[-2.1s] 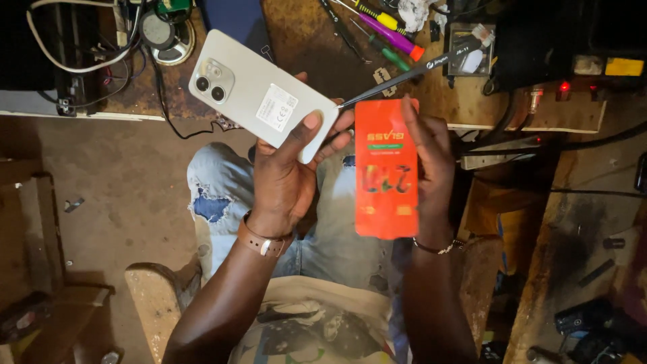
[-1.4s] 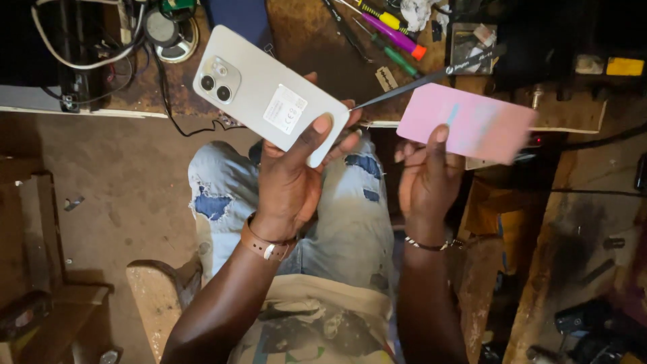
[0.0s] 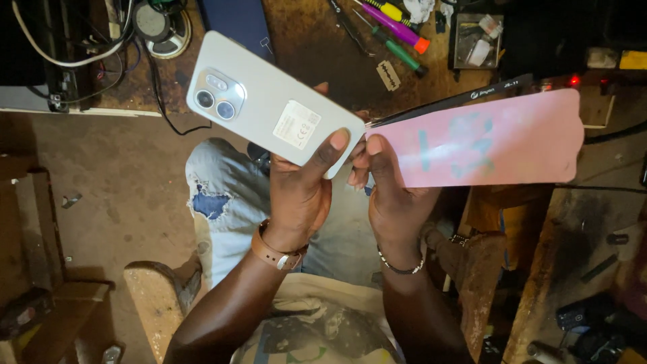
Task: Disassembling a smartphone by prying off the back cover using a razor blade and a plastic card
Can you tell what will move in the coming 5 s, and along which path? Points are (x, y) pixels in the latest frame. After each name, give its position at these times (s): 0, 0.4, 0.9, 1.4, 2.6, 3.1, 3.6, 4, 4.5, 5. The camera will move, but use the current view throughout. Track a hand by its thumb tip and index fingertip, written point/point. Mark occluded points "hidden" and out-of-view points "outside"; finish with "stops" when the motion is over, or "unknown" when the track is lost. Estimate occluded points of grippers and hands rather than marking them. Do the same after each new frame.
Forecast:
white smartphone: (275, 104) (270, 105) (270, 109) (272, 113) (268, 109) (268, 103) (263, 104) (260, 101) (271, 96) (271, 81)
pink and red plastic card: (477, 142) (482, 150) (478, 176) (470, 186) (449, 181) (455, 158) (446, 167) (438, 134) (438, 127) (435, 78)
black tweezers: (452, 101) (453, 103) (446, 119) (445, 119) (431, 120) (423, 106) (413, 103) (358, 112) (377, 87) (389, 69)
left hand: (341, 139)/(318, 90) (345, 139)/(320, 91) (320, 132)/(329, 103) (294, 130)/(331, 110) (294, 125)/(321, 108) (294, 116)/(319, 98) (288, 117)/(314, 101) (285, 114)/(311, 98) (295, 106)/(319, 90) (288, 85)/(312, 67)
right hand: (374, 143)/(370, 159) (376, 140)/(367, 167) (376, 151)/(364, 167) (373, 151)/(365, 181) (360, 150)/(355, 166) (357, 151)/(367, 139) (358, 137)/(341, 128) (351, 138)/(354, 159) (351, 125)/(352, 158) (502, 130)/(448, 48)

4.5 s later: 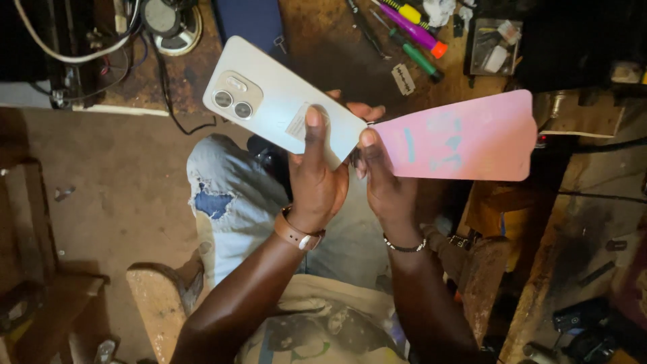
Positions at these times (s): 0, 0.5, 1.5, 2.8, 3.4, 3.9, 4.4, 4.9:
white smartphone: (284, 103) (285, 88) (283, 82) hidden hidden hidden hidden hidden
pink and red plastic card: (455, 139) (456, 90) (438, 103) outside outside outside outside outside
black tweezers: (395, 98) (405, 77) outside (449, 158) stops
left hand: (311, 115)/(334, 97) (303, 94)/(326, 73) (303, 95)/(328, 73) unknown
right hand: (365, 134)/(364, 166) (520, 142)/(461, 55) (421, 90)/(428, 67) outside outside outside outside outside

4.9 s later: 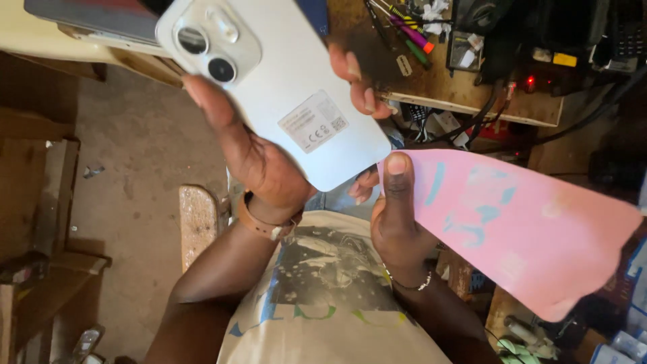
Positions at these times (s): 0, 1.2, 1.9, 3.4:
pink and red plastic card: (508, 222) (505, 204) (494, 205) (517, 230)
left hand: (191, 84)/(344, 61) (194, 112)/(318, 56) (192, 113)/(324, 57) (197, 147)/(351, 83)
right hand: (396, 159)/(366, 187) (379, 150)/(377, 184) (369, 161)/(362, 184) (395, 171)/(378, 205)

